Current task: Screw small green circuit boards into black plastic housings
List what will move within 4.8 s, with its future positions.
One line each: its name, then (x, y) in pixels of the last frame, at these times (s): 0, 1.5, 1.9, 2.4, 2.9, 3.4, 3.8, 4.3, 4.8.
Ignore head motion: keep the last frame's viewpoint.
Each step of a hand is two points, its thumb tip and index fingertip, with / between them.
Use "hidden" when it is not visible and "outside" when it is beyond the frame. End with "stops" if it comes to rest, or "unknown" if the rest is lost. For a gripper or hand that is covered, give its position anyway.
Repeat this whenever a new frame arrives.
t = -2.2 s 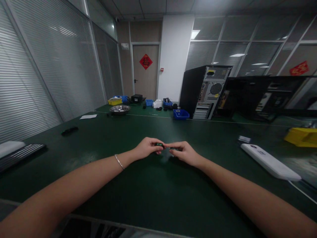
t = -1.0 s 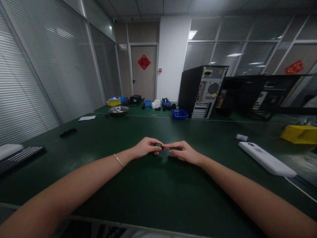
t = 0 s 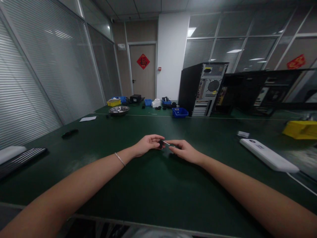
black plastic housing with green circuit board: (161, 143) (159, 143) (159, 142) (159, 142) (159, 142) (158, 142) (158, 141) (157, 143) (154, 140)

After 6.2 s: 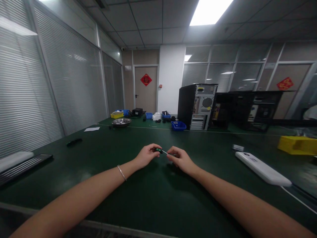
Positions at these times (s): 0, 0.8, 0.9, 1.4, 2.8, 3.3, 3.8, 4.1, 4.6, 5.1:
small green-handled screwdriver: (170, 155) (169, 154) (169, 152) (169, 148) (170, 147) (171, 147) stops
right hand: (167, 156)/(167, 156) (166, 154)/(166, 155) (167, 151)/(166, 152) (165, 150)/(166, 149) (166, 149)/(167, 149) (166, 149)/(167, 148) (166, 149)/(166, 149) (165, 149)/(166, 149) (166, 149)/(167, 150) (168, 151)/(167, 150)

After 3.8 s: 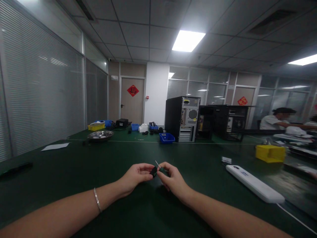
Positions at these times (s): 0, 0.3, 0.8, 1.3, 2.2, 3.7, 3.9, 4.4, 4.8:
black plastic housing with green circuit board: (154, 172) (154, 174) (155, 172) (153, 173) (154, 176) (148, 168) stops
small green-handled screwdriver: (162, 169) (161, 170) (163, 170) (164, 172) (160, 174) stops
left hand: (153, 178)/(157, 168) (154, 183)/(159, 169) (155, 182)/(158, 169) (155, 180)/(156, 169) (156, 185)/(160, 173) (150, 172)/(150, 166) (150, 174)/(150, 164) (149, 172)/(149, 166) (147, 171)/(151, 166)
right hand: (156, 172)/(157, 172) (156, 173)/(156, 172) (157, 173)/(158, 174) (160, 175)/(159, 174) (158, 179)/(155, 175) stops

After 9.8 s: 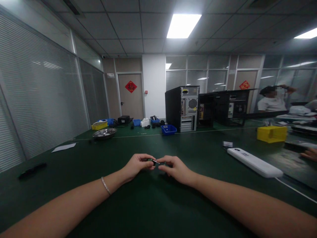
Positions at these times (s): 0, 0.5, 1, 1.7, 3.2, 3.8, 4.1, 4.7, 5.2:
black plastic housing with green circuit board: (152, 162) (149, 157) (148, 156) (150, 156) (153, 159) (153, 161) stops
left hand: (154, 164)/(156, 160) (153, 161)/(151, 155) (152, 161)/(149, 150) (153, 159)/(156, 153) (154, 159)/(157, 157) (160, 174)/(165, 177) (161, 176)/(162, 168) (155, 170)/(157, 159) (156, 171)/(156, 159)
right hand: (159, 168)/(154, 164) (159, 166)/(154, 162) (160, 166)/(155, 163) (160, 166)/(155, 160) (161, 164)/(156, 158) (162, 161)/(158, 156) (162, 162)/(158, 158) (164, 179)/(163, 167) (164, 173)/(163, 163)

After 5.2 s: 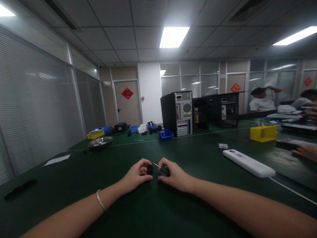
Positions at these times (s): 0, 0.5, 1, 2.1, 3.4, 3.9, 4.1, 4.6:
black plastic housing with green circuit board: (150, 170) (156, 173) (154, 174) (149, 170) (147, 165) (148, 167) (149, 167) (151, 166)
left hand: (152, 178)/(152, 166) (157, 183)/(157, 170) (156, 182)/(157, 168) (152, 170)/(156, 168) (152, 167)/(153, 164) (151, 167)/(154, 166) (152, 168)/(153, 165) (151, 167)/(152, 160)
right hand: (160, 180)/(159, 170) (158, 178)/(158, 168) (159, 181)/(156, 172) (158, 175)/(155, 172) (158, 175)/(151, 166) (157, 175)/(151, 168) (158, 175)/(152, 168) (158, 172)/(153, 166)

